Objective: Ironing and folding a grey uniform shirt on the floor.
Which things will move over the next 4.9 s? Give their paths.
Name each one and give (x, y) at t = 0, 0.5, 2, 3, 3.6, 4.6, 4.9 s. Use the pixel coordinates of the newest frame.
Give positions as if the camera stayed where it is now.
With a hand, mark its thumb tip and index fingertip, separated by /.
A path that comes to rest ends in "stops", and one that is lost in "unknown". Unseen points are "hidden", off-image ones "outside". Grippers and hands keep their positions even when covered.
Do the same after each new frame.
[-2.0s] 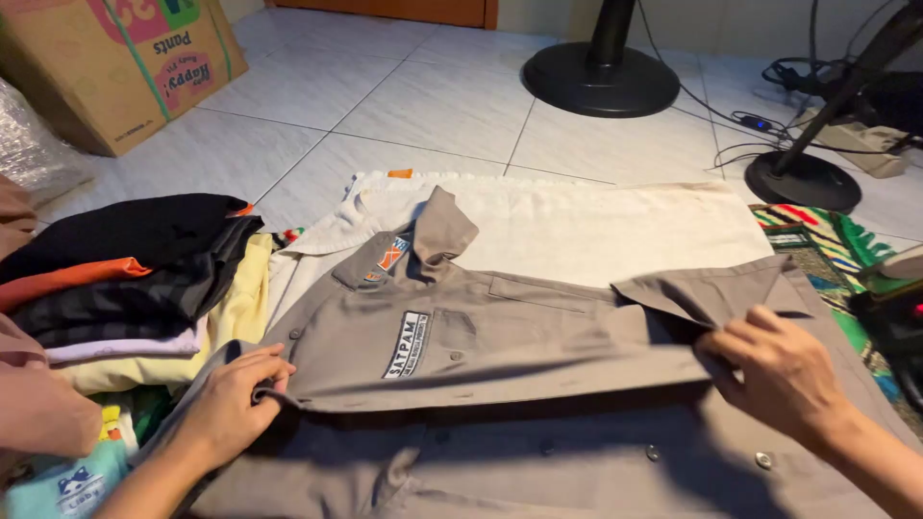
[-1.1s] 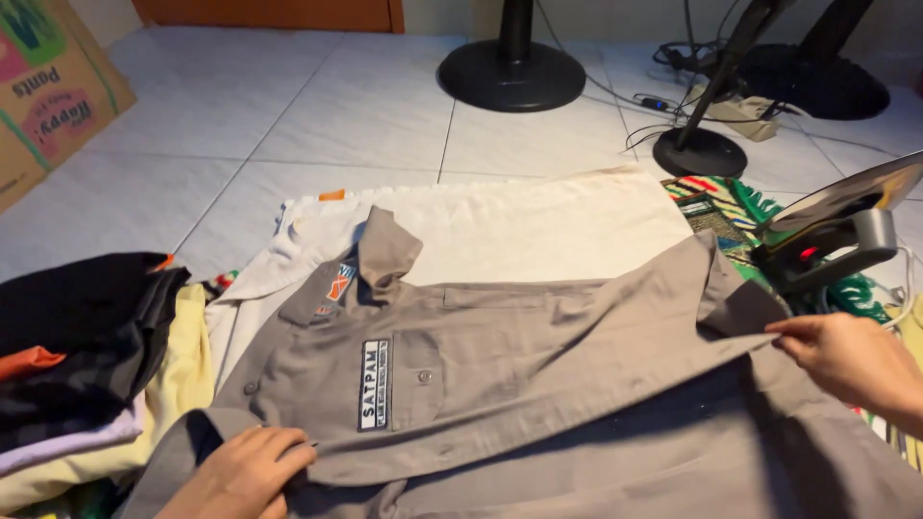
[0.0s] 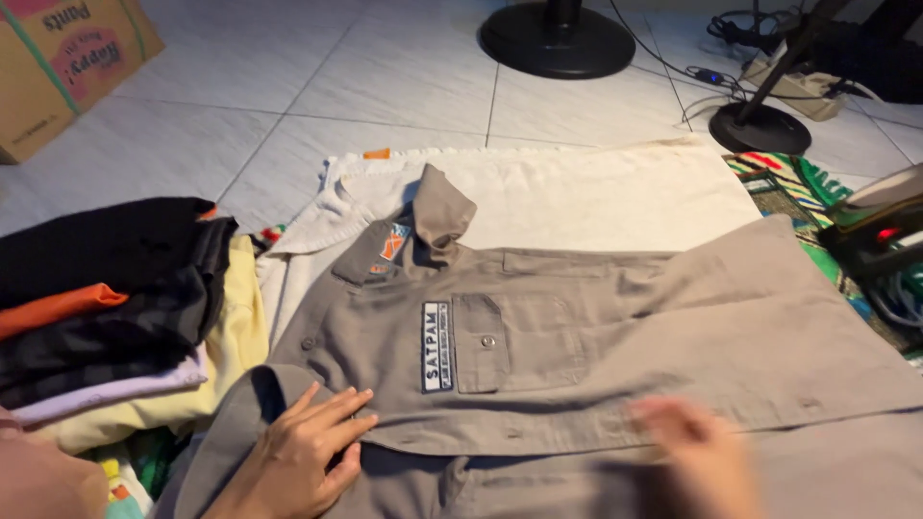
grey uniform shirt: (577, 389) (568, 381) (586, 389) (579, 379) (575, 354) (579, 345) (579, 339)
left hand: (351, 451)/(366, 418) (401, 404)/(387, 388) (377, 439)/(378, 422) (422, 354)/(421, 338) (481, 253)/(472, 247) (473, 235)/(464, 228) (495, 267)/(496, 236)
right hand: (657, 415)/(656, 411) (473, 439)/(496, 448) (549, 453)/(541, 418) (862, 335)/(831, 328) (768, 231)/(795, 224) (806, 202)/(826, 205) (677, 294)/(681, 258)

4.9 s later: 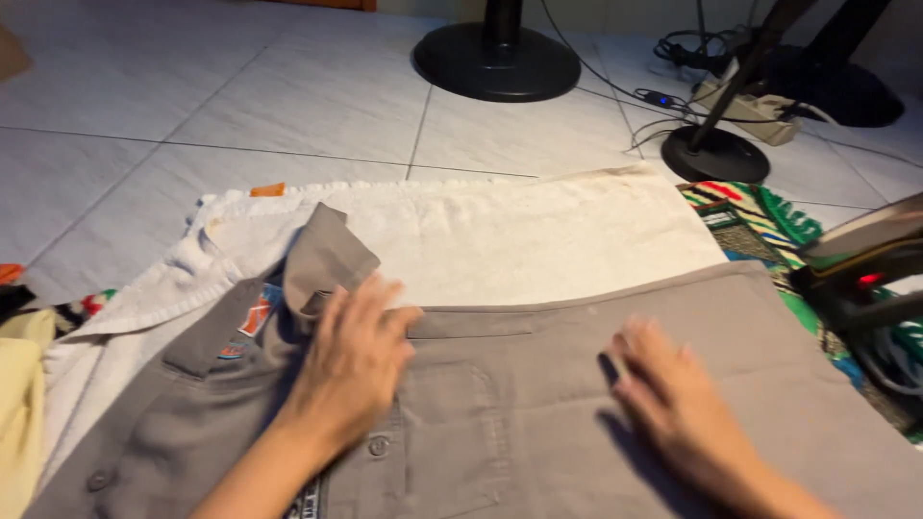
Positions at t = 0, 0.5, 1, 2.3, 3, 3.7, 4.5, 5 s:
grey uniform shirt: (512, 447) (512, 447) (512, 447) (496, 463) (501, 476) (508, 470) (507, 461) (507, 461)
electric clothes iron: (873, 271) (873, 271) hidden (266, 444) (249, 493) outside (492, 415) (454, 372)
left hand: (406, 355)/(407, 313) (445, 439)/(446, 362) (402, 394)/(401, 341) outside/(118, 508) outside/(82, 442) (159, 450)/(161, 408) (273, 401)/(256, 346) (283, 404)/(258, 341)
right hand: (640, 372)/(642, 326) (898, 339)/(886, 349) unknown

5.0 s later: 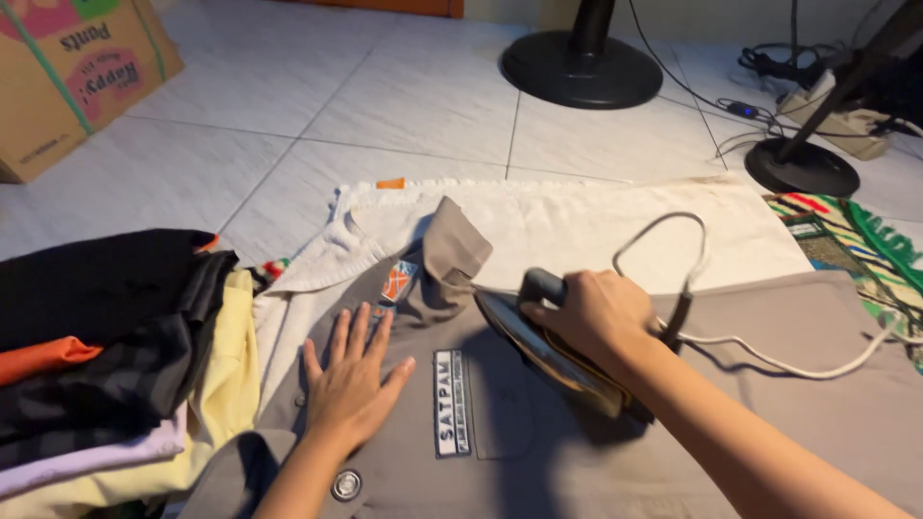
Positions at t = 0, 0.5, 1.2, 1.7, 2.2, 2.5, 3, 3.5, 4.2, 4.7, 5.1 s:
electric clothes iron: (570, 350) (592, 363) (777, 364) (717, 466) (633, 493) (844, 456) (838, 414) (767, 350) (911, 371) outside (845, 429)
left hand: (410, 366)/(387, 310) (443, 331)/(419, 301) (495, 322)/(488, 281) (489, 323)/(484, 281) (489, 328)/(485, 283) (487, 328)/(484, 284) (492, 330)/(487, 284) (501, 327)/(496, 280) (581, 330)/(576, 272) (545, 340)/(538, 280) (542, 336)/(539, 278)
right hand: (527, 314)/(574, 316) (547, 321)/(595, 317) (736, 331)/(754, 325) (698, 481)/(705, 425) (625, 510)/(642, 455) (799, 430)/(818, 396) (804, 366)/(833, 359) (730, 305)/(772, 315) (886, 309)/outside (921, 313)/outside (854, 389)/(872, 385)

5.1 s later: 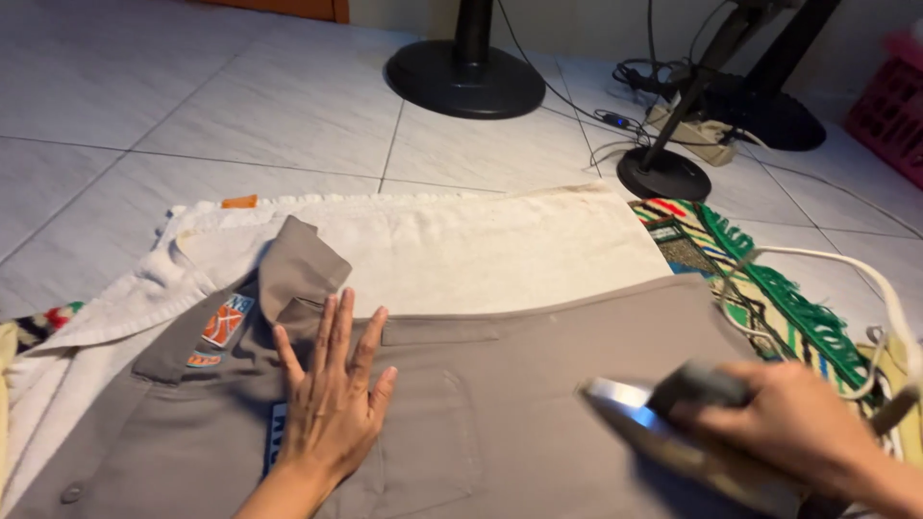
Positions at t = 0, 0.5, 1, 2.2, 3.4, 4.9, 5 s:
electric clothes iron: (699, 432) (733, 426) (606, 386) (616, 485) outside (821, 235) (829, 236)
left hand: (393, 371)/(383, 307) (395, 368)/(381, 309) (391, 369)/(373, 329) (411, 400)/(387, 345) (375, 517)/(390, 450) stops
right hand: (703, 392)/(721, 384) (726, 387)/(743, 385) (575, 352)/(605, 339) (598, 479)/(617, 435) outside (916, 193)/(877, 215) (906, 214)/(864, 228)

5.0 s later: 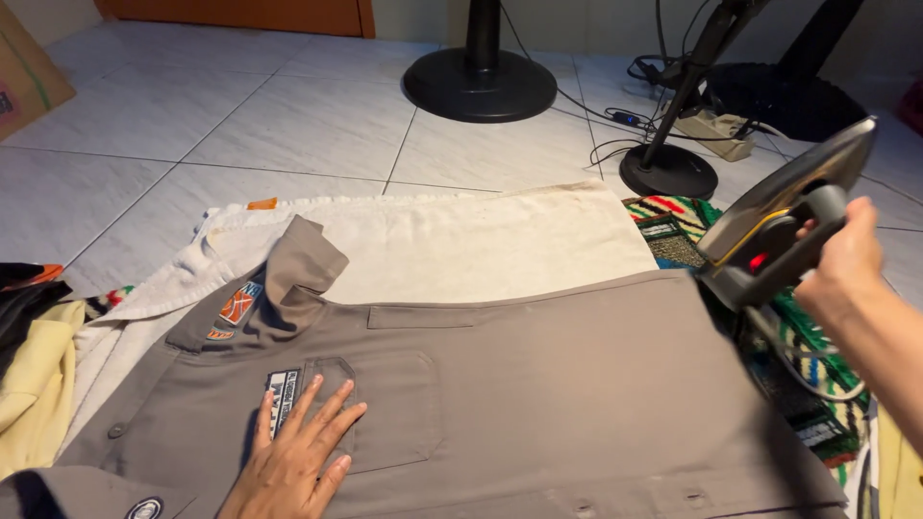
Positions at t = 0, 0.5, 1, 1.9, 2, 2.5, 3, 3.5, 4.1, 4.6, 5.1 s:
grey uniform shirt: (444, 440) (444, 440) (444, 440) (451, 419) (451, 423) (442, 454) (447, 478) (455, 476) (458, 477) (465, 487) (464, 489)
electric clothes iron: (790, 223) (793, 242) (785, 256) (778, 258) stops
left hand: (344, 461)/(356, 406) (343, 459)/(354, 403) (344, 462)/(357, 402) (213, 313)/(215, 311) (196, 313)/(206, 308) (112, 411)/(133, 427) (98, 514)/(105, 509) (88, 509)/(86, 515) (454, 445)/(461, 382) (468, 465)/(464, 380) (467, 466)/(461, 381)
right hand: (861, 199)/(822, 214) (850, 237)/(811, 245) (843, 260)/(802, 267) (589, 296)/(572, 283) (591, 301)/(589, 289) (721, 402)/(707, 386) (742, 436)/(733, 421) (822, 389)/(826, 389) (740, 352)/(771, 381) (736, 346)/(756, 357) (727, 345)/(754, 351)

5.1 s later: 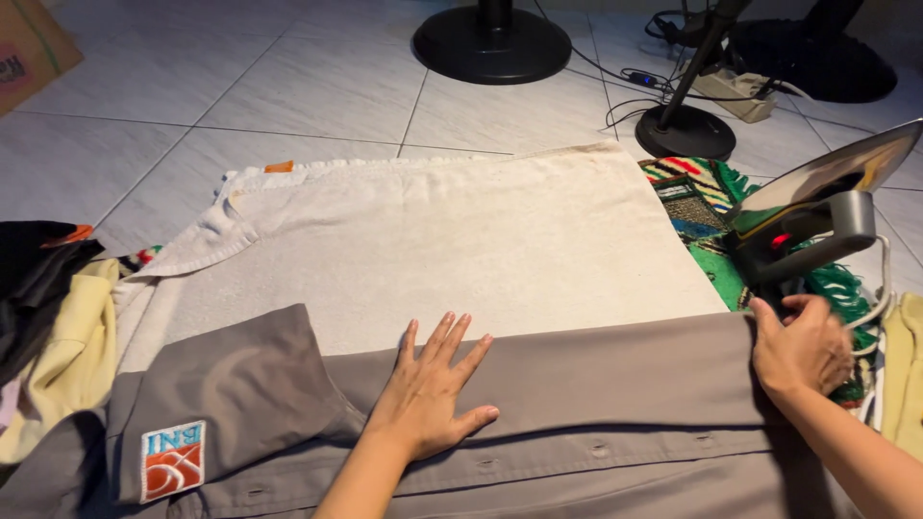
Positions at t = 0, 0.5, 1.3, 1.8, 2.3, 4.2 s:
grey uniform shirt: (490, 440) (486, 440) (462, 431) (430, 439) (381, 461) (431, 431)
electric clothes iron: (805, 219) (805, 219) (805, 219) (805, 219) (805, 219) (777, 195)
left hand: (498, 415)/(490, 336) (478, 411)/(473, 343) (193, 380)/(158, 400) (150, 368)/(159, 367) outside/(135, 513) (315, 421)/(312, 342)
right hand: (751, 303)/(778, 309) (573, 330)/(588, 326) (359, 316)/(381, 317) (316, 348)/(344, 310) (339, 488)/(305, 484) (666, 196)/(678, 177)

